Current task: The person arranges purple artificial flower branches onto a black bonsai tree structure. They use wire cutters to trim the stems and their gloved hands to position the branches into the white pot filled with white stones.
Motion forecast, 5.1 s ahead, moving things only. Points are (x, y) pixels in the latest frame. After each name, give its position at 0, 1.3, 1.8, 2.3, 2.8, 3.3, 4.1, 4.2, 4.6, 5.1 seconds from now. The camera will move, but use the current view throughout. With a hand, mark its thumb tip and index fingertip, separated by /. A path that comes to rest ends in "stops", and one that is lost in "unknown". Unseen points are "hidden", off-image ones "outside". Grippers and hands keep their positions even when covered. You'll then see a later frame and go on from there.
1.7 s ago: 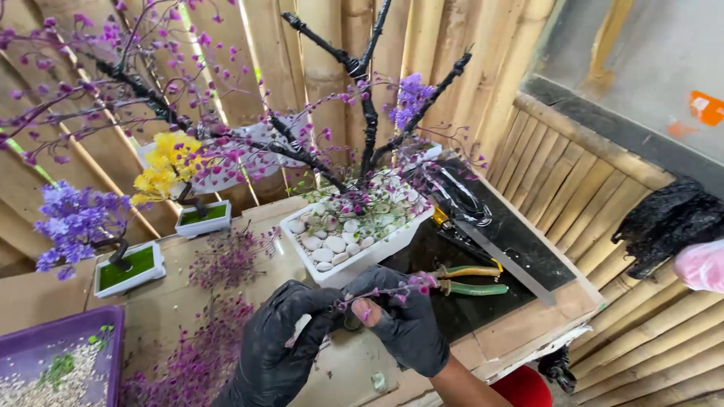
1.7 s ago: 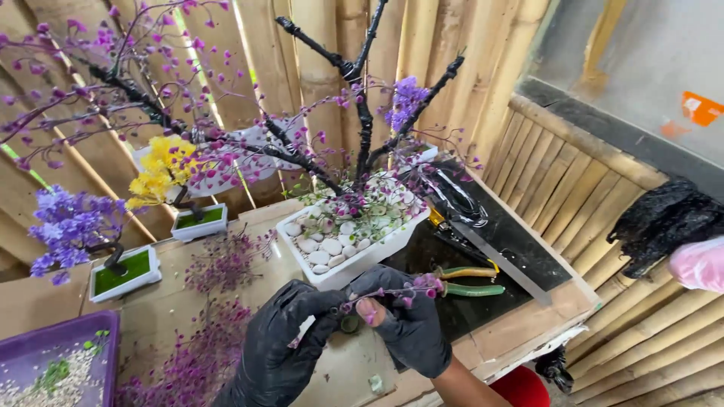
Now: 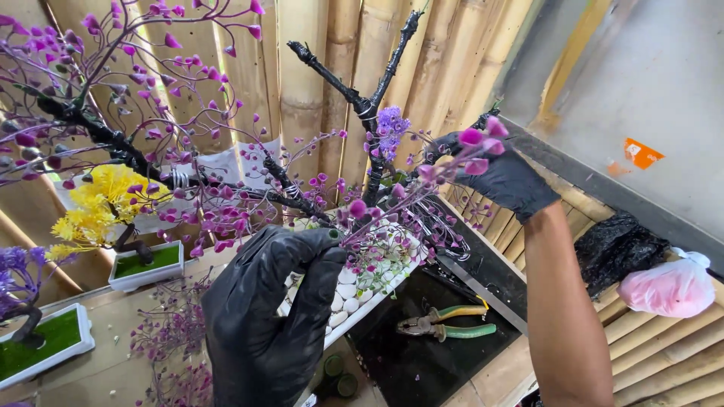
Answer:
purple flower sprig: hidden (586, 133) (477, 124) (467, 127) (466, 128) (462, 128) (454, 135) (453, 132) (455, 120) (459, 113)
right hand: (481, 140)/(490, 152) (521, 140)/(514, 138) (447, 148)/(436, 140) (438, 149)/(433, 142) (457, 144)/(440, 133) (468, 123)/(444, 125) (464, 112)/(432, 127) (462, 113)/(433, 126) (456, 121)/(430, 123) (518, 79)/(521, 13)

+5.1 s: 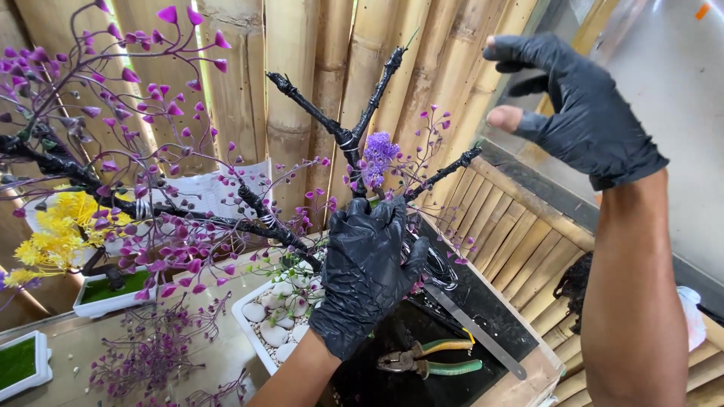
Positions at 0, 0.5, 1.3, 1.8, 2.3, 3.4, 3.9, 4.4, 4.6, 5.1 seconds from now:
purple flower sprig: (425, 145) (408, 174) (392, 193) (386, 217) (379, 222) (430, 152) stops
left hand: (425, 242)/(406, 203) (422, 242)/(402, 201) (425, 244)/(396, 202) (424, 243)/(397, 212) (422, 248)/(399, 211) (436, 263)/(404, 214) outside/(355, 342) outside outside/(194, 397) outside/(178, 396)
right hand: (486, 113)/(489, 47) (420, 171)/(405, 153) (409, 182)/(423, 166) (412, 197)/(426, 174) (405, 199)/(420, 175) (426, 108)/(422, 73) unknown

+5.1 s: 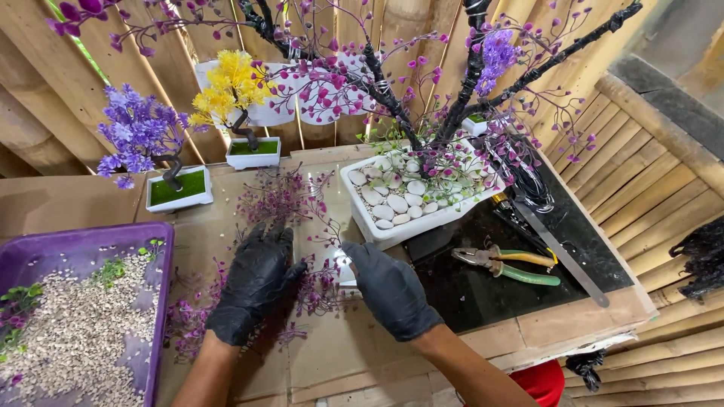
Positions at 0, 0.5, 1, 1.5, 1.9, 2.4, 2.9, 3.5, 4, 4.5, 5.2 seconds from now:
purple flower sprig: (328, 230) (371, 249) (492, 242) (517, 228) (601, 198) (669, 90) (664, 67) (661, 76) (638, 81) (642, 74) (632, 65)
left hand: (308, 264)/(297, 223) (378, 252)/(377, 246) (484, 252)/(488, 229) (511, 227)/(520, 205) (556, 163)/(573, 133) (599, 22)/outside (588, 33)/(595, 23) (596, 33)/(595, 28) (608, 30)/(595, 30) (592, 33)/(589, 29) (594, 30)/(582, 37)
right hand: (349, 268)/(345, 247) (383, 276)/(383, 251) (456, 262)/(461, 242) (477, 248)/(479, 228) (547, 190)/(543, 187) (625, 77)/(628, 61) (631, 33)/(642, 26) (627, 38)/(638, 33) (593, 44)/(611, 29) (627, 23)/(626, 25) (619, 25)/(630, 21)

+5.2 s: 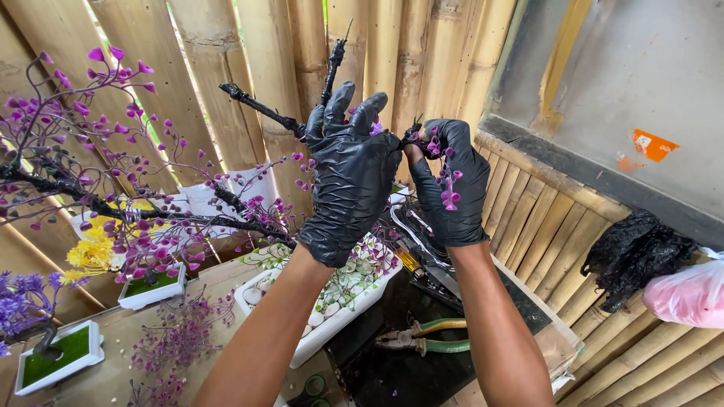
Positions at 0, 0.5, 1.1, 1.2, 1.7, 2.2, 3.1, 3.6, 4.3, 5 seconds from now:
purple flower sprig: (439, 164) (454, 166) (460, 159) (462, 158) (460, 166) (457, 175) stops
purple flower sprig: hidden hidden hidden hidden hidden hidden outside outside outside (286, 369)
left hand: (398, 144)/(391, 151) (397, 152)/(395, 151) (393, 144)/(342, 112) (393, 143)/(362, 121) (399, 157)/(391, 149) (273, 243)/(268, 222) outside outside outside (205, 392)/(206, 360)
right hand: (411, 141)/(420, 135) (418, 142)/(417, 137) (418, 148)/(426, 133) (418, 144)/(420, 138) (413, 153)/(420, 144) (498, 217)/(519, 199) outside outside outside/(306, 387) (336, 394)/(337, 368)

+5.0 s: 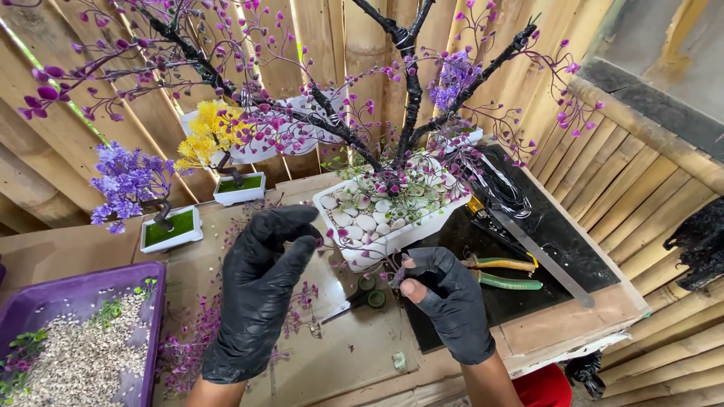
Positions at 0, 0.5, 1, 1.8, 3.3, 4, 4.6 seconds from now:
purple flower sprig: (362, 254) (354, 256) (361, 255) (361, 218) (387, 200) (393, 210) (396, 210)
small scissors with black and green handles: (356, 298) (356, 298) (356, 298) (356, 298) (382, 303) (393, 286) (392, 282)
left hand: (310, 241)/(312, 217) (349, 265)/(350, 252) (376, 271)/(374, 244) (370, 229)/(377, 227) (370, 224)/(372, 210) (371, 219)/(377, 212) (374, 225)/(377, 211)
right hand: (405, 282)/(407, 262) (401, 282)/(405, 267) (412, 278)/(419, 266) (455, 254)/(457, 246) (393, 311)/(386, 288) (381, 307)/(403, 265) (381, 302)/(404, 259)

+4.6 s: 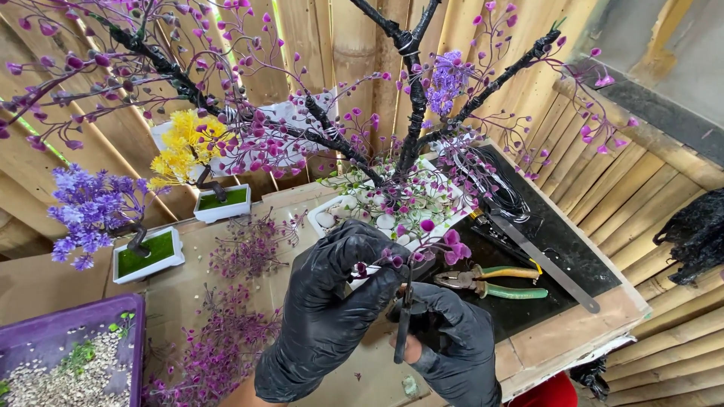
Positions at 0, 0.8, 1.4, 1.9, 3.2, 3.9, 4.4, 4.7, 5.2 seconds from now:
purple flower sprig: (416, 249) (425, 264) (432, 259) (432, 257) (420, 253) stops
small scissors with black and green handles: (404, 314) (421, 322) (420, 323) (415, 314) (410, 303) (410, 309) (412, 314) (412, 315) (416, 318)
right hand: (394, 338)/(415, 287) (415, 353)/(416, 305) (411, 351)/(415, 302) (409, 339)/(425, 292) (407, 323)/(425, 290) (400, 334)/(422, 296) (400, 336)/(422, 294) (403, 340)/(426, 296) (404, 342)/(427, 298)

